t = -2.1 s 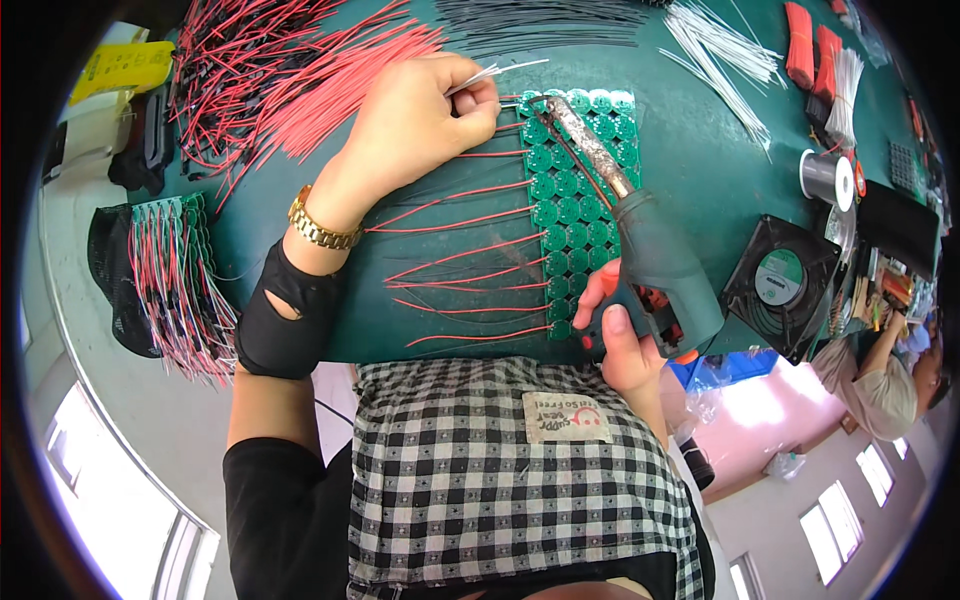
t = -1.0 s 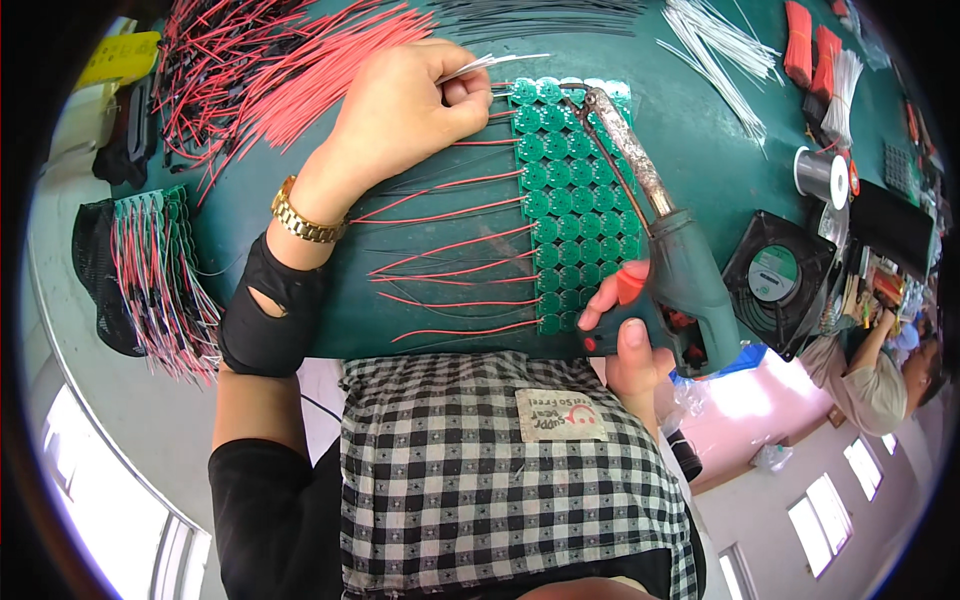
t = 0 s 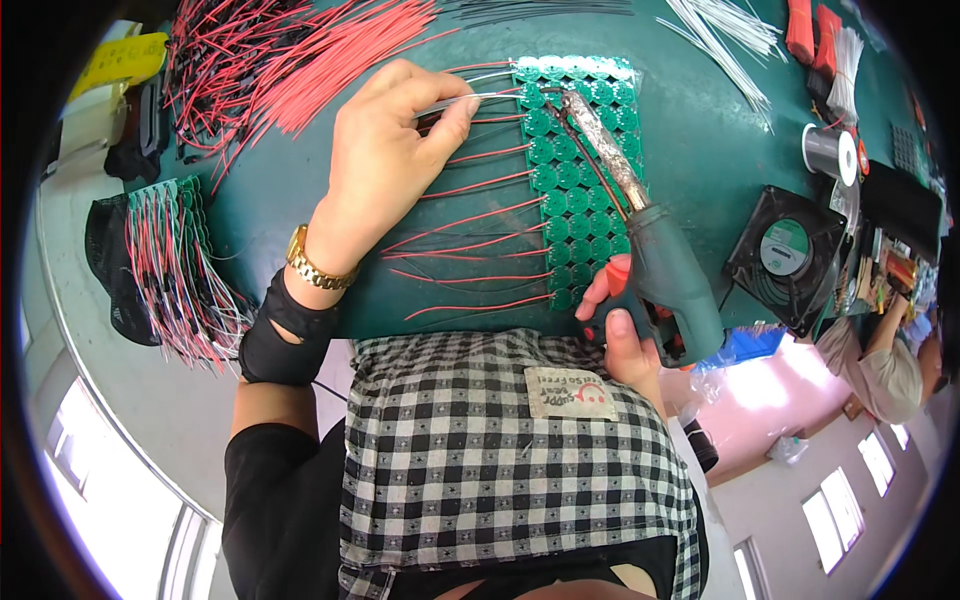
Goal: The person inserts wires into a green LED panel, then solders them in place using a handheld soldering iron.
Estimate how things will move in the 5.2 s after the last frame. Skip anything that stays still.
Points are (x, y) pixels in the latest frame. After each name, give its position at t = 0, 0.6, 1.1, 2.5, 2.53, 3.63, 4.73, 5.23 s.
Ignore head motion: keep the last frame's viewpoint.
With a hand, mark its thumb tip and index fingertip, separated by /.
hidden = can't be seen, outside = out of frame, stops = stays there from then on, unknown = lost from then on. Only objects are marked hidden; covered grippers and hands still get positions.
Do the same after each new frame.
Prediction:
green soldering gun: (663, 258) (652, 254) (642, 249) (664, 274) (662, 275) (645, 271) (658, 305) (696, 275)
bunch of white wires: (453, 102) (446, 115) (448, 116) (462, 130) (462, 131) (463, 135) (511, 85) (507, 118)
left hand: (470, 104)/(462, 93) (468, 111)/(457, 110) (469, 113)/(458, 112) (486, 133)/(472, 127) (485, 132)/(470, 127) (476, 136)/(461, 133) (495, 83)/(492, 73) (525, 120)/(520, 106)
right hand: (606, 318)/(612, 254) (597, 313)/(593, 284) (584, 312)/(583, 287) (616, 339)/(617, 268) (614, 338)/(616, 268) (590, 326)/(589, 305) (602, 354)/(614, 287) (637, 324)/(646, 257)

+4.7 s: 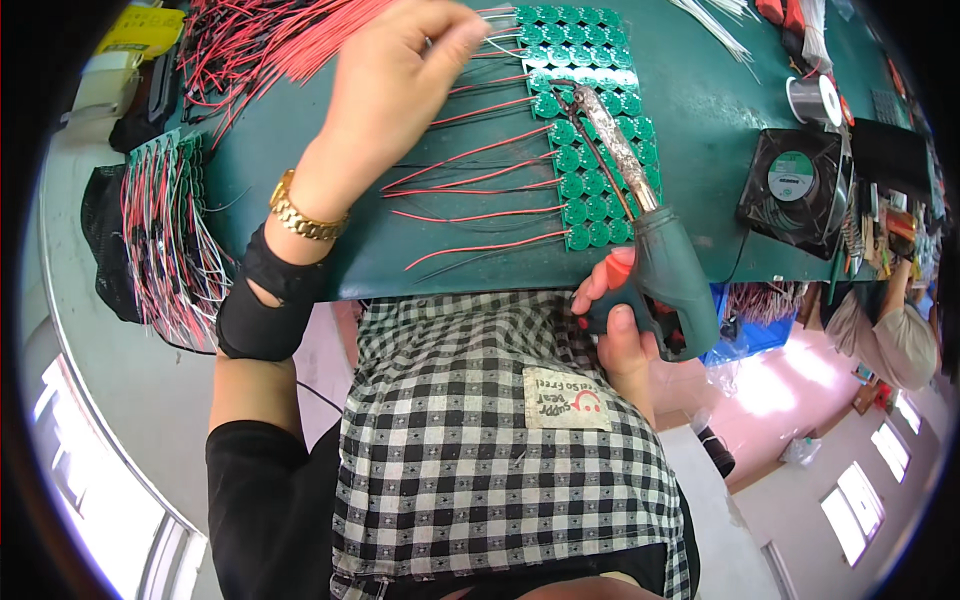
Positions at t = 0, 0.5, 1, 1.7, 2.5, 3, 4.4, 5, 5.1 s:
green soldering gun: (667, 258) (704, 212) (688, 211) (667, 199) (670, 202) (696, 261) (667, 237) (653, 230) (649, 229)
bunch of white wires: (489, 37) (488, 75) (484, 74) (484, 82) (481, 80) (482, 76) (481, 91) stops
left hand: (473, 34)/(470, 29) (506, 74)/(501, 65) (504, 71)/(497, 67) (497, 76)/(480, 77) (492, 75)/(473, 74) (490, 76)/(480, 74) (498, 95)/(487, 90) stops
right hand: (612, 317)/(616, 248) (648, 274)/(646, 204) (648, 283)/(638, 217) (622, 278)/(622, 222) (621, 284)/(622, 231) (643, 317)/(645, 250) (621, 301)/(622, 245) (610, 295)/(612, 257) (607, 297)/(611, 259)

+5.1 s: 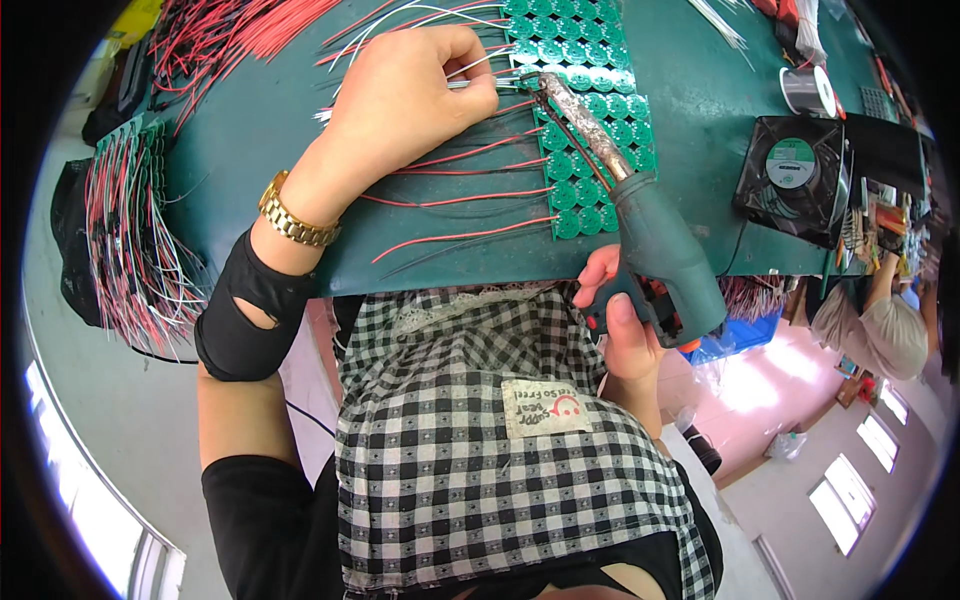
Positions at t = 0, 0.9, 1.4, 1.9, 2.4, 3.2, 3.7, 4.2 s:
green soldering gun: (651, 225) (681, 265) (643, 276) (637, 277) (681, 310) (657, 299) (628, 300) (653, 309)
bunch of white wires: (465, 75) (462, 68) (474, 106) (479, 108) (478, 106) (514, 127) (481, 145) (481, 143)
left hand: (478, 79)/(466, 74) (484, 81)/(478, 72) (495, 111)/(483, 102) (496, 109)/(483, 102) (494, 109)/(482, 100) (503, 130)/(490, 124) (505, 141)/(489, 137) (503, 140)/(487, 135)
right hand: (607, 300)/(609, 259) (631, 330)/(628, 253) (602, 337)/(603, 270) (589, 331)/(589, 283) (613, 344)/(628, 290) (614, 355)/(612, 289) (585, 345)/(583, 310) (604, 361)/(609, 292)

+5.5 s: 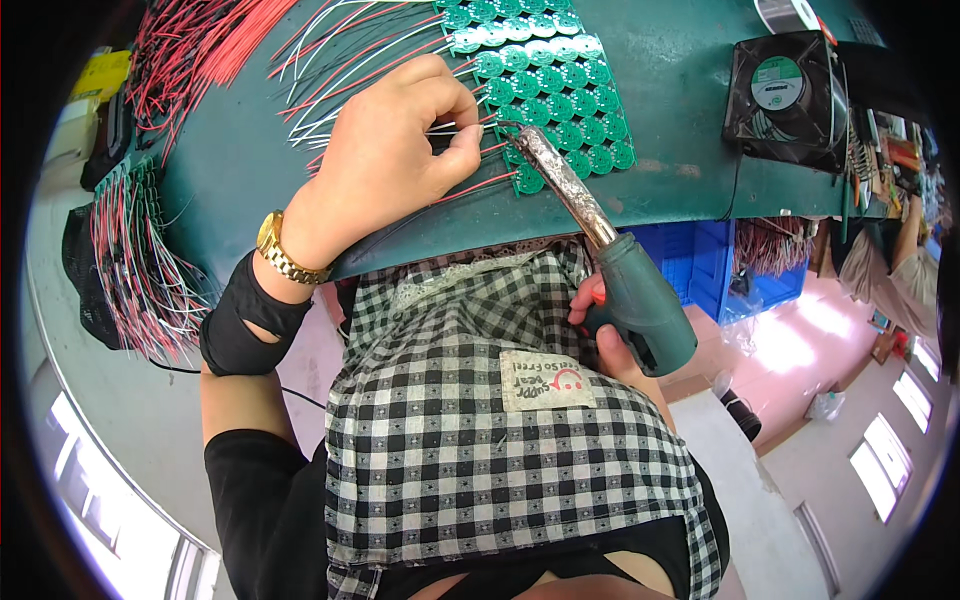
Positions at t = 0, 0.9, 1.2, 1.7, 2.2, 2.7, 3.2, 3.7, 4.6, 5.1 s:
green soldering gun: (631, 276) (649, 278) (657, 288) (638, 296) (629, 289) (658, 288) (649, 298) (654, 298) (639, 309) (635, 313)
bunch of white wires: (447, 130) (446, 128) (446, 117) (449, 160) (446, 161) (445, 160) hidden hidden hidden hidden
single white wire: hidden hidden hidden hidden hidden hidden hidden outside (430, 194) (447, 193)
left hand: (465, 126)/(460, 121) (452, 111)/(450, 98) (453, 112)/(456, 103) (466, 158)/(468, 152) (468, 156)/(465, 153) (466, 153)/(461, 150) (483, 13)/(468, 4) outside (455, 191)/(445, 186) (469, 185)/(460, 184)
right hand: (595, 326)/(586, 289) (610, 332)/(600, 282) (616, 339)/(607, 287) (601, 341)/(592, 299) (597, 339)/(589, 294) (615, 340)/(603, 285) (614, 346)/(602, 288) (615, 346)/(610, 285) (602, 356)/(588, 303) (605, 353)/(587, 311)

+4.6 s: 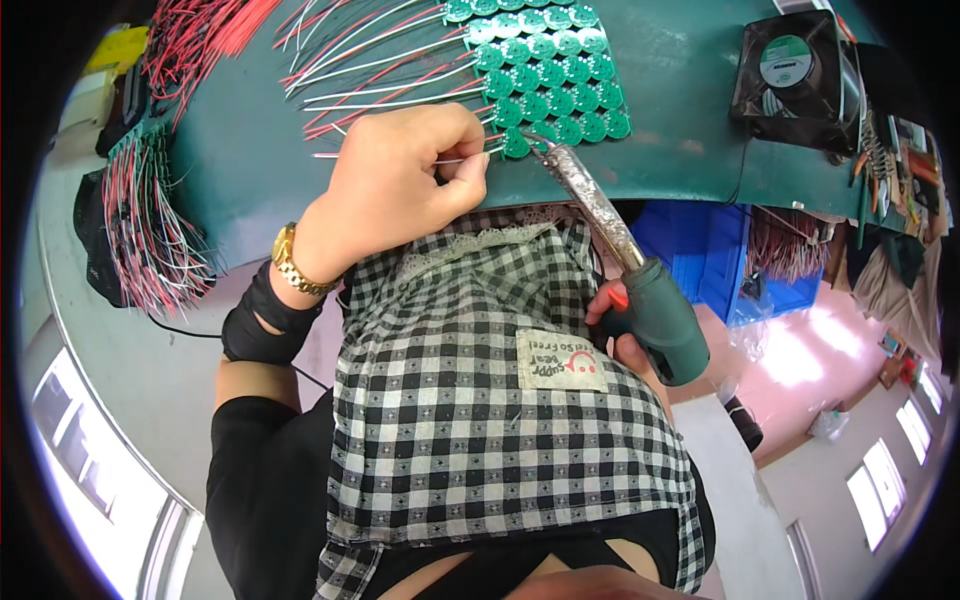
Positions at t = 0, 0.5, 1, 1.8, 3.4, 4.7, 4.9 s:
green soldering gun: (655, 297) (651, 301) (674, 307) (690, 271) (697, 59) (632, 84) (633, 72)
single white wire: (450, 160) (467, 161) (463, 158) (428, 263) stops
left hand: (476, 159)/(466, 153) (490, 156)/(480, 153) (487, 154)/(477, 151) (474, 170)/(491, 144) outside (431, 5)/(424, 4) (432, 4)/(425, 3)
right hand: (615, 342)/(604, 288) (618, 339)/(602, 296) (634, 344)/(616, 299) (654, 331)/(640, 259) (670, 139)/(638, 83) (590, 174)/(588, 153) (602, 161)/(593, 141)

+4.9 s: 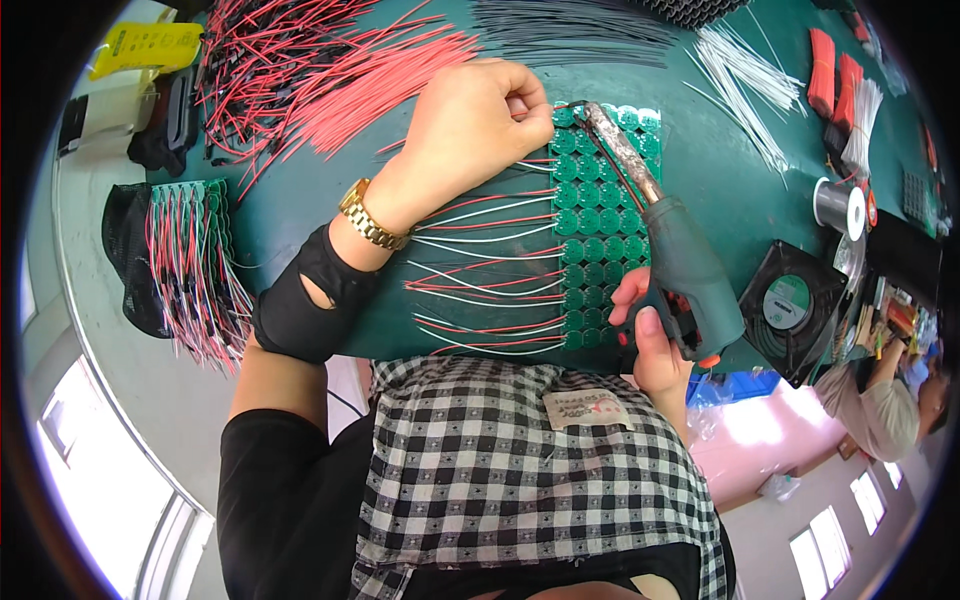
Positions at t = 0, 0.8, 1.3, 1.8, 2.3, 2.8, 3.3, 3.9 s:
green soldering gun: (678, 244) (721, 240) (723, 252) (696, 252) (688, 244) (710, 251) (732, 252) (727, 250)
left hand: (540, 112)/(532, 106) (538, 117)/(530, 112) (544, 118)/(544, 109) (549, 117)/(542, 109) (548, 112)/(535, 104) (549, 115)/(539, 104) (548, 114)/(539, 106) (417, 16)/(406, 14)
right hand: (634, 308)/(632, 289) (692, 307)/(678, 246) (695, 327)/(672, 254) (660, 328)/(649, 264) (650, 319)/(642, 272) (674, 325)/(660, 262) (699, 316)/(683, 251) (696, 308)/(683, 248)

